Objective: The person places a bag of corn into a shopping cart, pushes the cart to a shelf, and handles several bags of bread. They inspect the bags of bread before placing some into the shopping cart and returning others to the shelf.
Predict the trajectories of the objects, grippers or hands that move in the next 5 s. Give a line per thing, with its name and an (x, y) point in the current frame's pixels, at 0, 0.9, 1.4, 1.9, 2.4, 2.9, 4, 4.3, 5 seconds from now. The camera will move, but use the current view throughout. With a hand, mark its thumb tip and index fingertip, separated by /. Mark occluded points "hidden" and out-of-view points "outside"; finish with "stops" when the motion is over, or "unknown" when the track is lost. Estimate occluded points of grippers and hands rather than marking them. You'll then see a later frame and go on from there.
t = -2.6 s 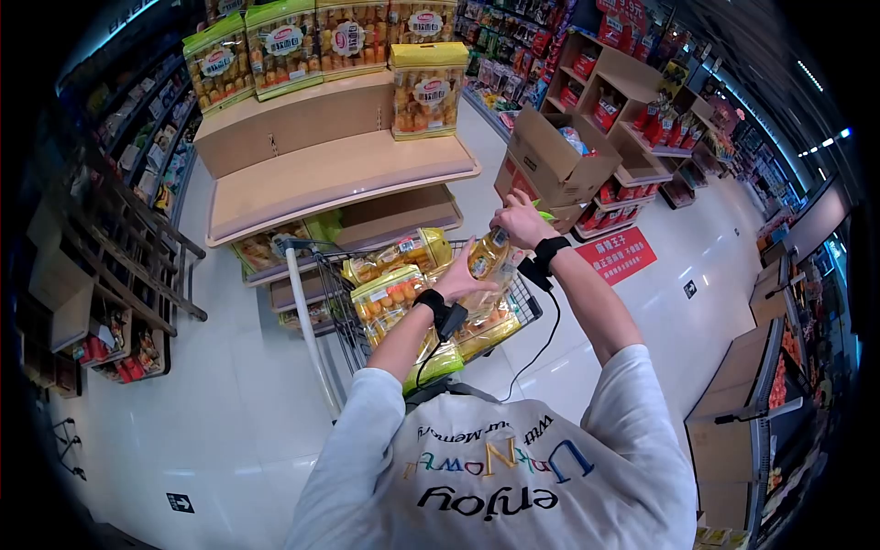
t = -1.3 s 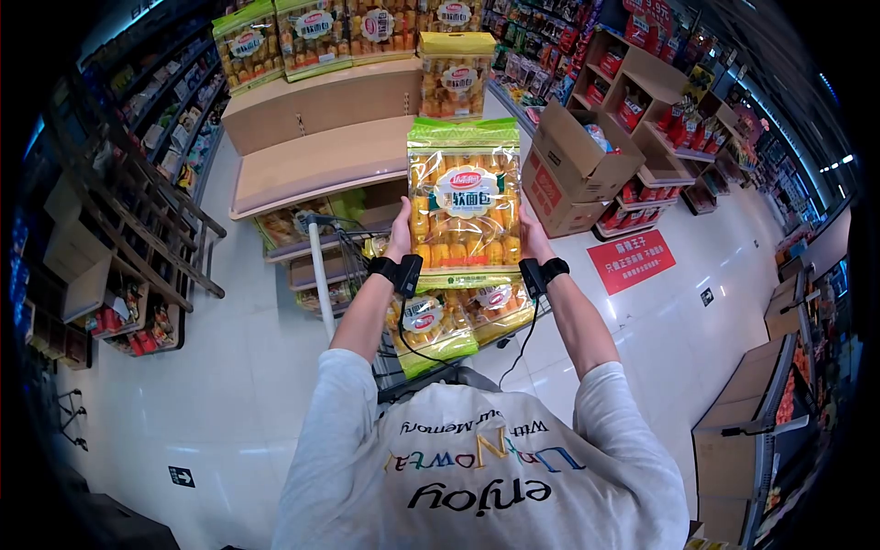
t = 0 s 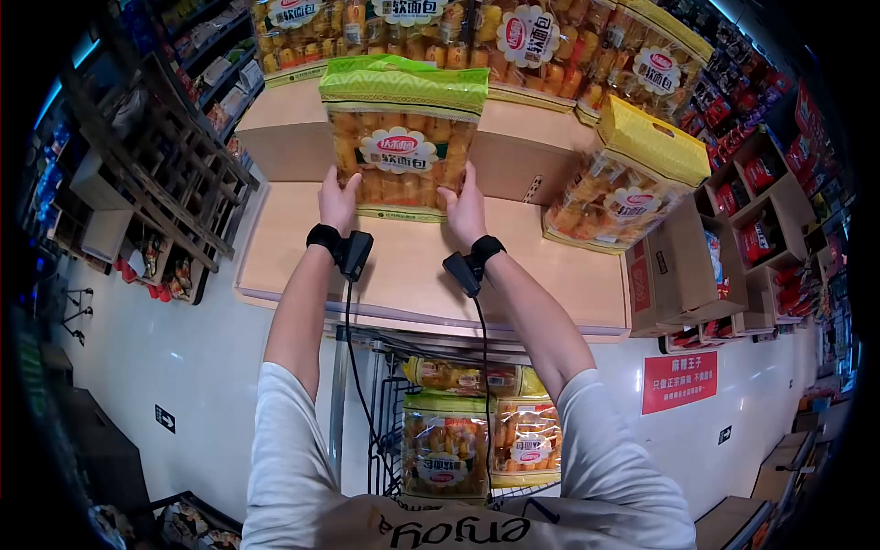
green-topped bread bag: (444, 448) (444, 448) (449, 431) (469, 439) (517, 385) (530, 371) (441, 316) (378, 177) (391, 173)
left hand: (358, 171)/(344, 161) (467, 347)/(469, 336) (459, 441)/(462, 432) (496, 449)/(520, 421) (503, 418)/(490, 394) (487, 407)/(484, 378) (400, 346)/(381, 304) (333, 212)/(313, 184) (367, 260)/(354, 241)
right hand: (443, 187)/(464, 158) (575, 317)/(569, 310) (483, 458)/(491, 444) (507, 449)/(518, 418) (588, 417)/(596, 404) (605, 407)/(581, 389) (488, 374)/(508, 329) (434, 236)/(476, 184) (467, 261)/(480, 238)

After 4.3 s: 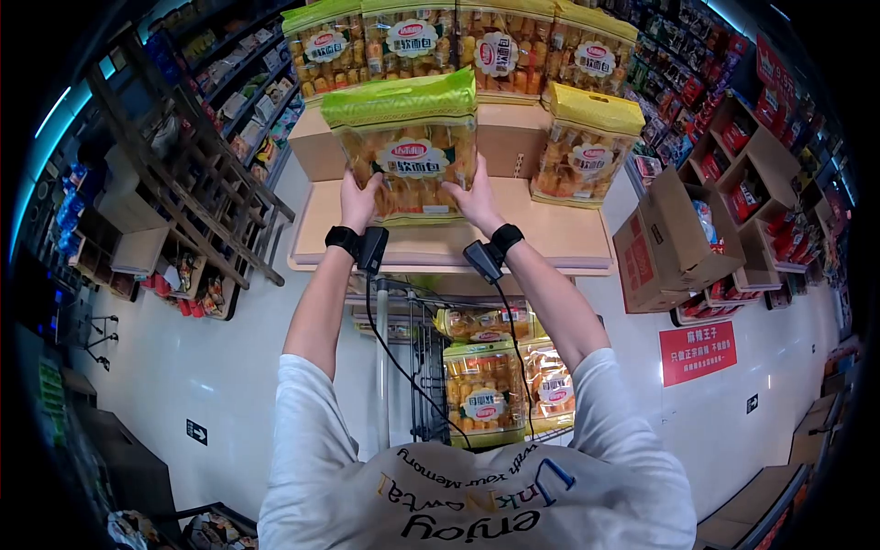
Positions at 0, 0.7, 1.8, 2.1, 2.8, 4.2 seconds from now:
green-topped bread bag: (483, 395) (483, 395) (494, 392) (536, 371) (582, 339) (563, 337)
left hand: (381, 171)/(366, 156) (401, 213)/(391, 200) (515, 384)/(526, 358) (537, 391)/(556, 359) (566, 299)/(577, 298) (536, 293)/(551, 292)
right hand: (446, 181)/(469, 148) (472, 213)/(480, 197) (523, 412)/(535, 397) (572, 389)/(569, 364) (637, 363)/(612, 349) (617, 347)/(594, 336)

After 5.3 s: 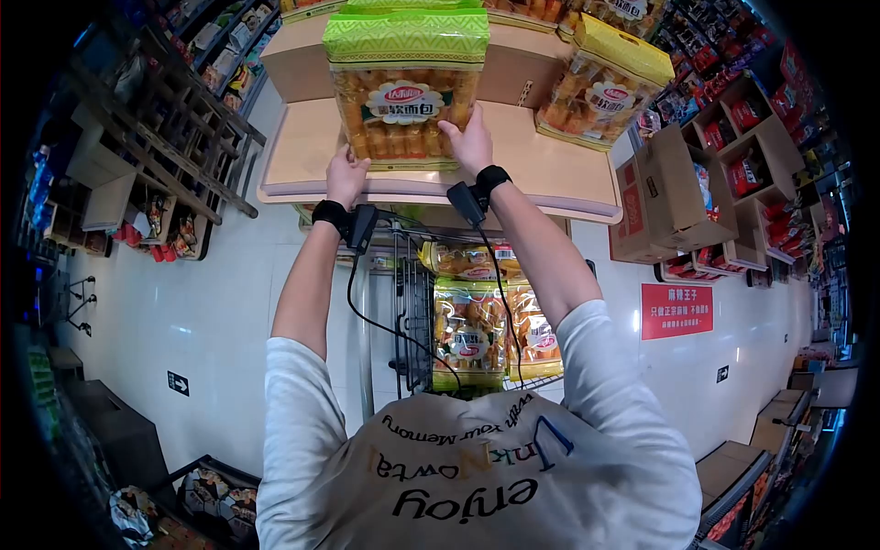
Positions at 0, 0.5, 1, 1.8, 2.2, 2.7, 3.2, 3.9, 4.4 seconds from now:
green-topped bread bag: (467, 334) (467, 334) (467, 334) (487, 332) (543, 312) (565, 289) (557, 299) (572, 294) (572, 294)
left hand: (368, 159)/(349, 141) (469, 258)/(469, 252) (461, 338)/(459, 336) (503, 340)/(521, 313) (541, 327)/(536, 303) (570, 280)/(563, 267) (534, 277)/(545, 275) (547, 255)/(559, 258) (546, 254)/(561, 258)
right hand: (443, 119)/(469, 98) (523, 247)/(529, 230) (489, 360)/(499, 356) (520, 358)/(522, 343) (588, 327)/(613, 304) (615, 331)/(598, 322) (614, 326)/(600, 318) (630, 328)/(611, 312) (628, 323)/(609, 309)

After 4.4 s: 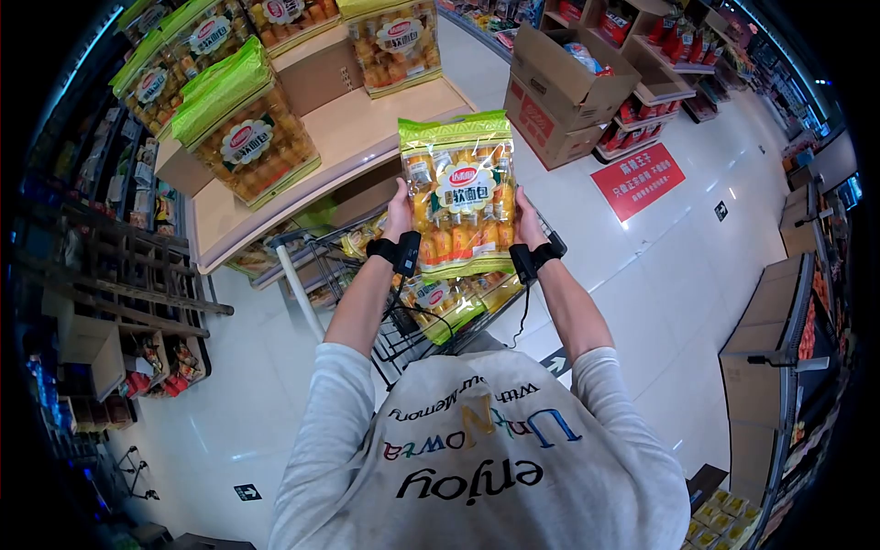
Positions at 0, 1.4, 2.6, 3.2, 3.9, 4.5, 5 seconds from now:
green-topped bread bag: (459, 195) (250, 150) stops
yellow-topped bread bag: (494, 287) (494, 287) (489, 266) (500, 248) (476, 247) (450, 250) (448, 241)
left hand: (401, 174)/(422, 171) (227, 172)/(221, 175) (420, 299)/(423, 296) (406, 281)/(408, 280) (421, 251)/(398, 240) (389, 245)/(401, 242) (383, 238)/(402, 234)
right hand: (520, 184)/(497, 184) (287, 162)/(300, 134) (484, 272)/(474, 270) (504, 256)/(495, 255) (501, 230)/(505, 219) (491, 217)/(475, 217) (495, 205)/(478, 205)

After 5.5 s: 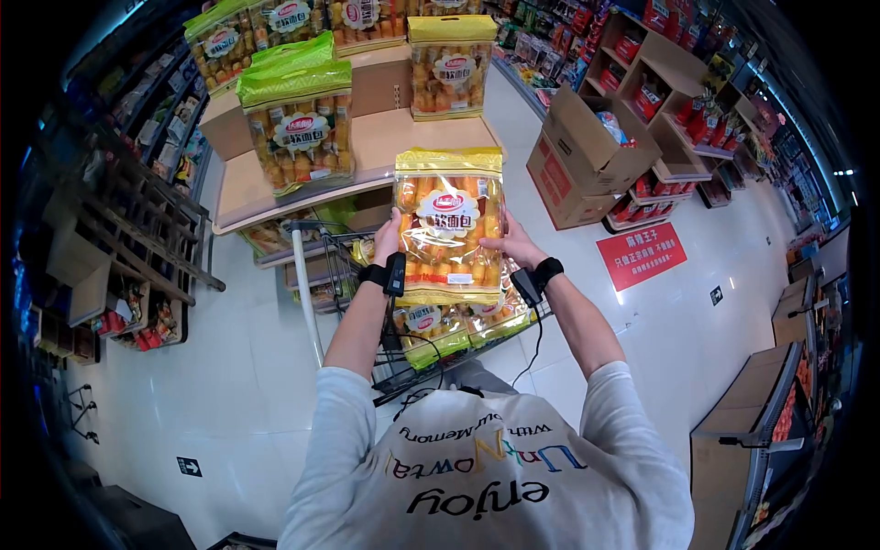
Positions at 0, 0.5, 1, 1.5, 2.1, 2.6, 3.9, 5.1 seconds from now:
yellow-topped bread bag: (448, 225) (454, 64) (459, 75) (447, 81) stops
green-topped bread bag: (498, 318) (498, 318) (498, 318) (498, 318) (498, 318) (498, 318) (498, 318) (564, 349)
wire shopping cart: (419, 302) (419, 302) (419, 302) (419, 302) (419, 302) (422, 313) (476, 347) (565, 271)
left hand: (393, 203)/(408, 214) (424, 85)/(411, 75) (427, 109)/(414, 100) (442, 190)/(442, 190) (452, 297)/(452, 297) (428, 308)/(429, 305) (468, 329)/(462, 327) (510, 386)/(519, 322)
right hand: (482, 238)/(495, 198) (482, 82)/(492, 57) (489, 91)/(495, 82) (519, 204)/(526, 196) (506, 297)/(517, 291) (511, 303)/(522, 295) (561, 397)/(571, 395) (597, 396)/(603, 355)

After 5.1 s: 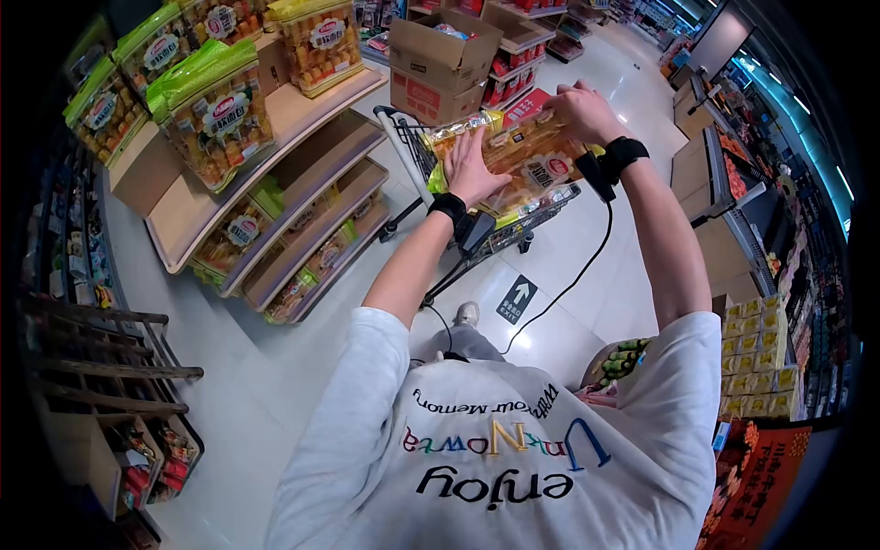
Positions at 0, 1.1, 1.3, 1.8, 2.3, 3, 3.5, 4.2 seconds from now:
green-topped bread bag: (520, 162) (358, 172) (349, 164) (189, 199) (131, 168) (140, 161) (140, 161) hidden
left hand: (507, 174)/(482, 124) (296, 181)/(326, 175) (297, 173)/(317, 170) (170, 232)/(164, 225) (122, 193)/(120, 190) (143, 189)/(137, 193) (286, 177)/(290, 168) (408, 105)/(410, 104)
right hand: (567, 132)/(550, 104) (413, 171)/(401, 171) (399, 154)/(392, 161) (220, 195)/(218, 166) (151, 157)/(146, 132) (184, 185)/(182, 182) (349, 174)/(346, 173) (486, 125)/(486, 127)

